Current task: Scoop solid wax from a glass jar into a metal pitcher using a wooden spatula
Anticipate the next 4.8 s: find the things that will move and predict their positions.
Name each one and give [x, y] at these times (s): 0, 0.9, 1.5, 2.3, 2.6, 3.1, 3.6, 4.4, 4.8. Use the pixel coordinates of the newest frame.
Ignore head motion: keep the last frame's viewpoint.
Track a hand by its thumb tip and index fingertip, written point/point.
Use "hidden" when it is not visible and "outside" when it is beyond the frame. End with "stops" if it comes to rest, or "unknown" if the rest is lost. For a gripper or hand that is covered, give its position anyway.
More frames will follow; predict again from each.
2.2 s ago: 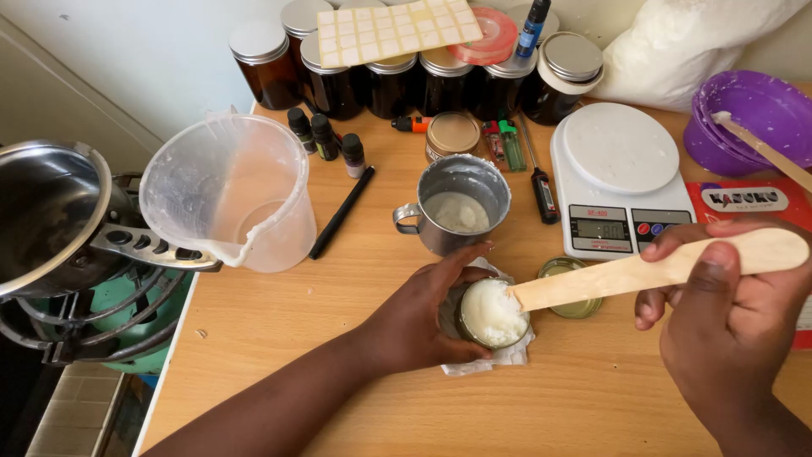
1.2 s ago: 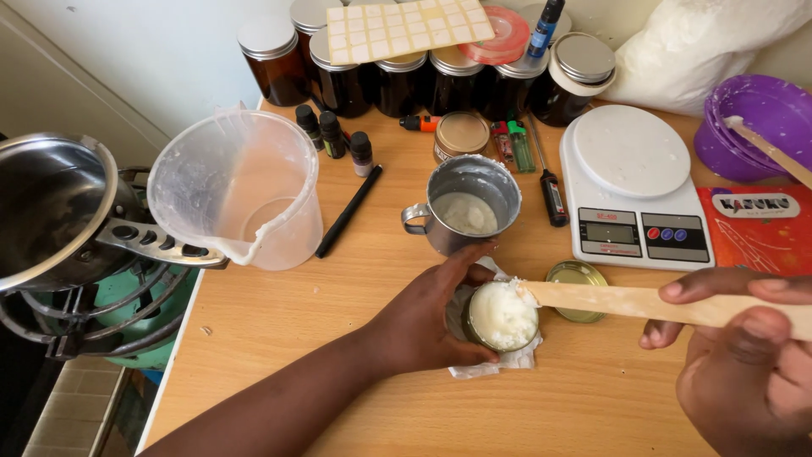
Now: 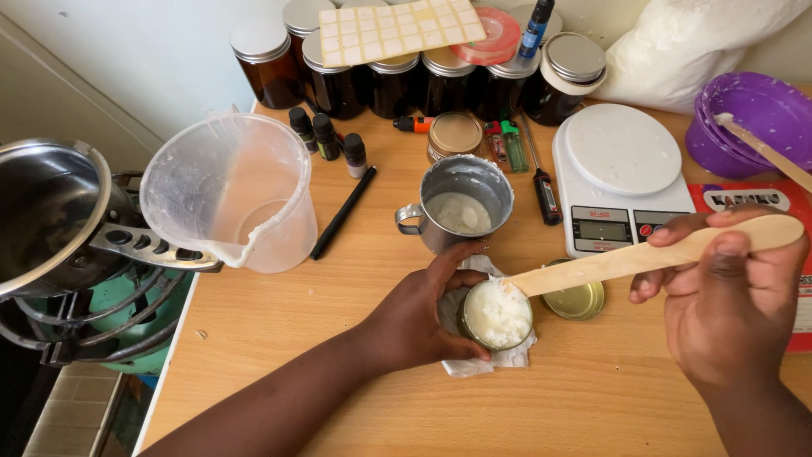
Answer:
flat wooden spatula: [653, 256] [595, 251] [658, 263] [636, 249] [653, 277] [653, 255] [602, 247] [675, 271] [624, 256]
right hand: [725, 233]/[722, 222] [661, 225]/[654, 216] [725, 248]/[732, 236] [714, 230]/[704, 217] [725, 284]/[714, 265] [726, 236]/[720, 222] [662, 220]/[656, 216] [742, 255]/[730, 245] [675, 225]/[676, 219]

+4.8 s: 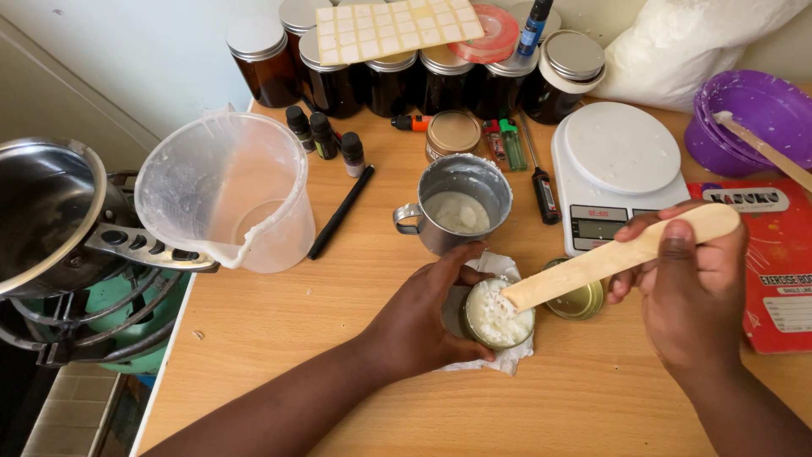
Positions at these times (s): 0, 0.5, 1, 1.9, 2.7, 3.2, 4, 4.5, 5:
flat wooden spatula: [622, 255] [607, 253] [672, 275] [675, 294] [668, 301] [665, 350] [648, 293] [673, 272] [617, 260]
left hand: [493, 367]/[481, 247] [493, 371]/[488, 251] [496, 361]/[487, 247] [496, 360]/[493, 252] [502, 382]/[489, 252] [512, 389]/[514, 282] [497, 365]/[486, 243] stops
right hand: [672, 224]/[673, 218] [663, 222]/[656, 221] [736, 251]/[730, 243] [748, 279]/[735, 261] [735, 306]/[721, 283] [713, 365]/[701, 346] [708, 300]/[704, 277] [730, 249]/[718, 242] [666, 231]/[668, 223]

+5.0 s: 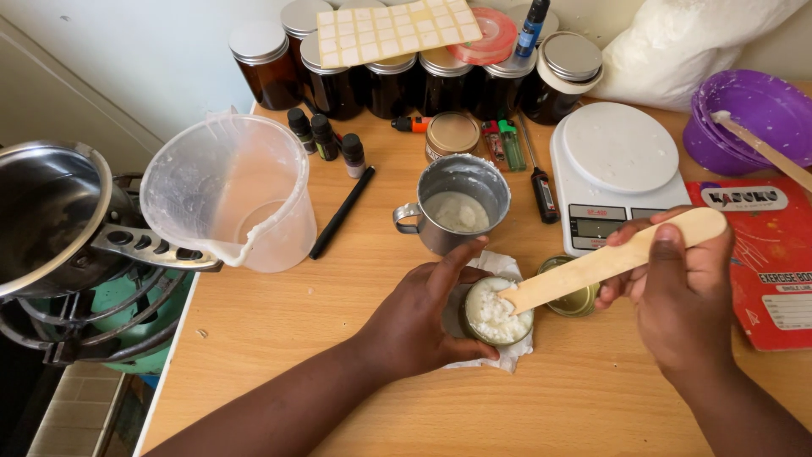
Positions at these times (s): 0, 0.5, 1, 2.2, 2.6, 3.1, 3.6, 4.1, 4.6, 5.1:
flat wooden spatula: [615, 259] [615, 246] [583, 206] [663, 253] [675, 286] [644, 266] [608, 265] [608, 264] [599, 273] [596, 276]
small glass jar of white wax: [495, 314] [494, 314] [495, 314] [495, 313] [495, 313] [495, 314] [498, 312] [497, 314] [503, 344] [502, 344]
white paper tissue: [490, 319] [490, 319] [490, 319] [490, 319] [490, 319] [490, 319] [490, 319] [485, 319] [480, 357] [477, 360]
left hand: [496, 366]/[483, 240] [495, 376]/[479, 246] [498, 373]/[485, 258] [489, 361]/[486, 255] [493, 361]/[493, 260] [495, 362]/[489, 257] [490, 352]/[489, 259] [456, 301]/[469, 278] [452, 314]/[464, 299] [463, 310]/[460, 261]
right hand: [663, 230]/[664, 221] [675, 217]/[663, 219] [686, 213]/[632, 200] [783, 215]/[738, 218] [776, 277]/[744, 240] [715, 216]/[705, 215] [689, 225]/[665, 217] [634, 251]/[616, 234] [606, 260]/[579, 259] [603, 264]/[575, 263]

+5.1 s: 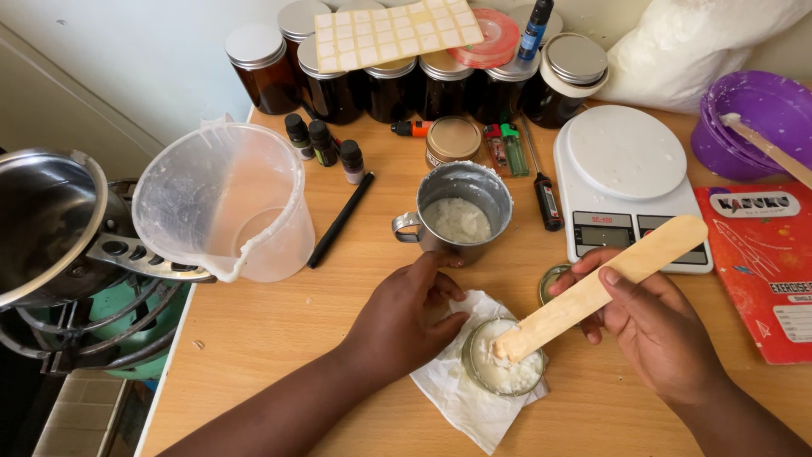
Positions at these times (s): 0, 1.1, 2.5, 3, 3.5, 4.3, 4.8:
flat wooden spatula: [601, 286] [603, 285] [631, 290] [661, 285] [702, 299] [631, 275] [699, 294]
small glass jar of white wax: [504, 357] [504, 357] [504, 342] [509, 328] [508, 320] stops
white paper tissue: [478, 372] [478, 372] [503, 351] [508, 334] [505, 321] stops
left hand: [464, 320]/[461, 269] [470, 290]/[457, 251] [476, 393]/[492, 270] [512, 384]/[503, 271] [517, 367]/[497, 267] stops
right hand: [609, 274]/[580, 272] [609, 277]/[577, 273] [708, 253]/[654, 245] [727, 267]/[711, 243] [789, 275]/[794, 230] [691, 243]/[702, 235] [782, 276]/[786, 259]

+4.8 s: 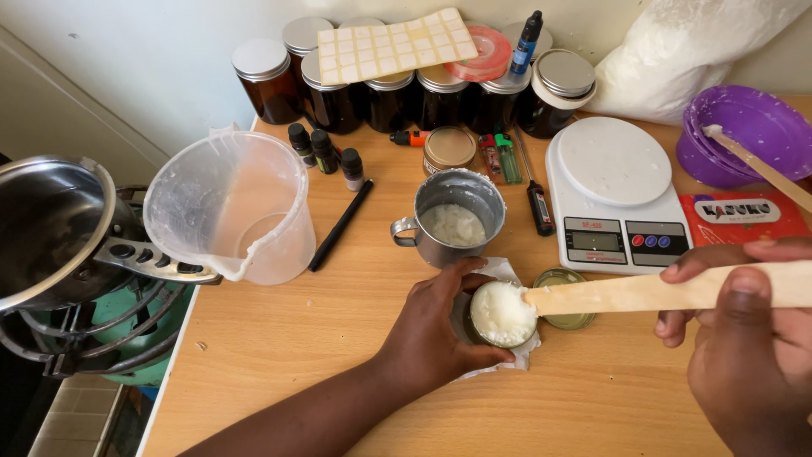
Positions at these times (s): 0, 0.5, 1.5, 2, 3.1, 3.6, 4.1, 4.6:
flat wooden spatula: [679, 291] [626, 268] [680, 291] [666, 283] [625, 211] [591, 232] [629, 225] [652, 314]
right hand: [752, 271]/[757, 257] [677, 240]/[689, 230] [769, 272]/[759, 249] [722, 253]/[724, 251] [705, 232]/[700, 212] [663, 262]/[645, 244] [718, 221]/[695, 207] [701, 339]/[677, 324]

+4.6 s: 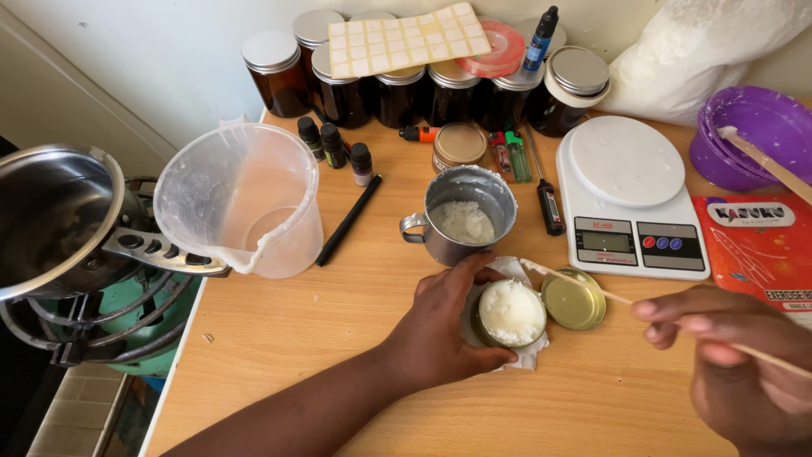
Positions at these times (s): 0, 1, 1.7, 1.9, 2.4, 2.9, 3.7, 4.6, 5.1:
flat wooden spatula: [667, 317] [662, 332] [690, 299] [688, 310] [681, 293] [635, 278] [668, 285] [683, 292] [632, 268]
right hand: [718, 344]/[693, 328] [739, 345]/[694, 333] [809, 304]/[803, 216] [772, 308]/[788, 235] [754, 278]/[742, 254] [680, 258]/[688, 242] [717, 262]/[736, 257] [747, 288]/[742, 270] [680, 244]/[679, 238]

